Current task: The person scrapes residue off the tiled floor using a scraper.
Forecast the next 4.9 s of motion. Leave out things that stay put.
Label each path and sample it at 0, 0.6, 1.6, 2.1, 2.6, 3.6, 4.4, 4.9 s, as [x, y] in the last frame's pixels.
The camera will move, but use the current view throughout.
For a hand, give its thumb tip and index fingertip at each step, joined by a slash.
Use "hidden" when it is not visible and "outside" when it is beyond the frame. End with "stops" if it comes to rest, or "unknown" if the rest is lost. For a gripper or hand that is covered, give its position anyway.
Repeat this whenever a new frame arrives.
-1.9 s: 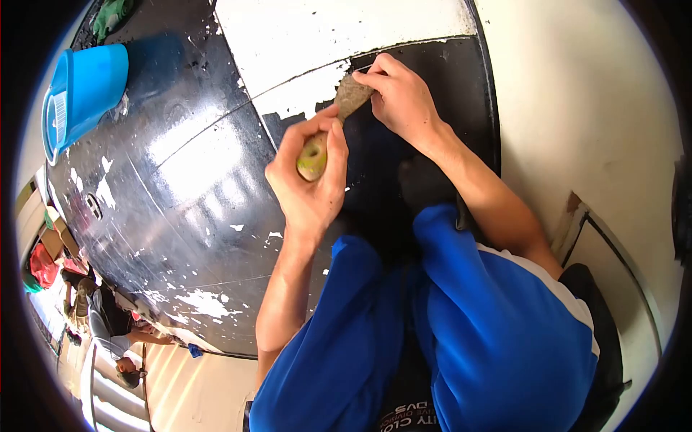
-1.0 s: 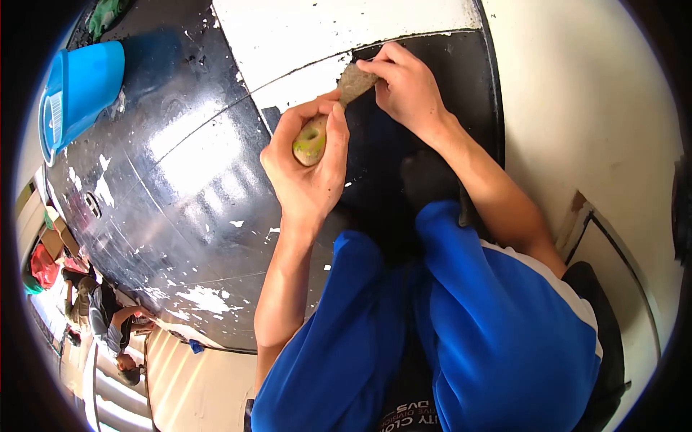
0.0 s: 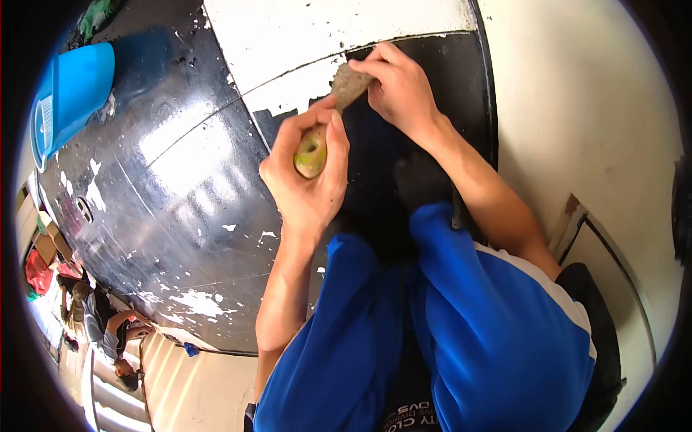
metal scraper with yellow-green handle: [330, 117] [335, 119] [365, 123] [368, 116] [377, 100] [356, 95] [366, 104] [357, 92]
left hand: [336, 125]/[330, 118] [342, 129]/[334, 120] [397, 135]/[388, 134] [407, 120]/[395, 135] [434, 105]/[415, 113] [407, 85]/[391, 104] [411, 109]/[394, 119] [406, 104]/[387, 116]
right hand: [374, 79]/[352, 65] [372, 81]/[351, 69] [357, 91]/[347, 76] [360, 100]/[343, 75] [422, 95]/[355, 78] [384, 78]/[331, 65] [389, 103]/[349, 68] [375, 102]/[343, 68]

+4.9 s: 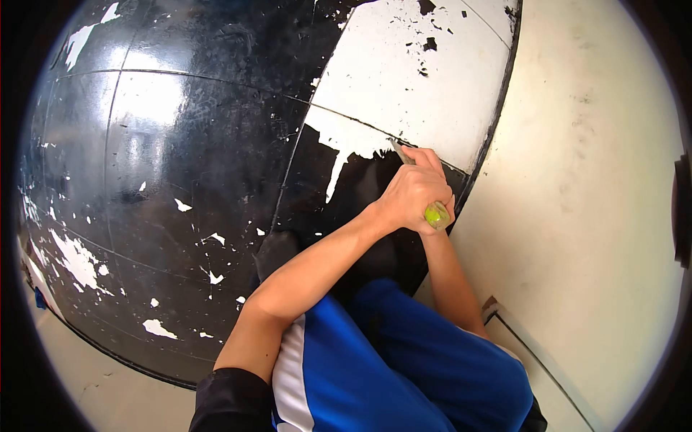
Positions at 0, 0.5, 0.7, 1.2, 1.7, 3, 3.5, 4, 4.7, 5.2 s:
metal scraper with yellow-green handle: [417, 180] [416, 195] [420, 192] [419, 195] [420, 189] [416, 185] [415, 188] [421, 184] [452, 193] [451, 189]
left hand: [444, 207]/[431, 208] [440, 222]/[434, 221] [440, 224]/[442, 221] [448, 218]/[436, 219] [443, 222]/[438, 219] [441, 208]/[429, 209] [443, 211]/[431, 212] [450, 204]/[437, 208] [472, 216]/[475, 208] [470, 207]/[472, 203]
right hand: [434, 196]/[406, 154] [425, 204]/[407, 159] [431, 201]/[411, 158] [419, 206]/[410, 156] [439, 208]/[413, 158] [429, 202]/[407, 155] [422, 198]/[406, 157] [422, 194]/[408, 154] [418, 182]/[429, 159] [425, 178]/[431, 154]

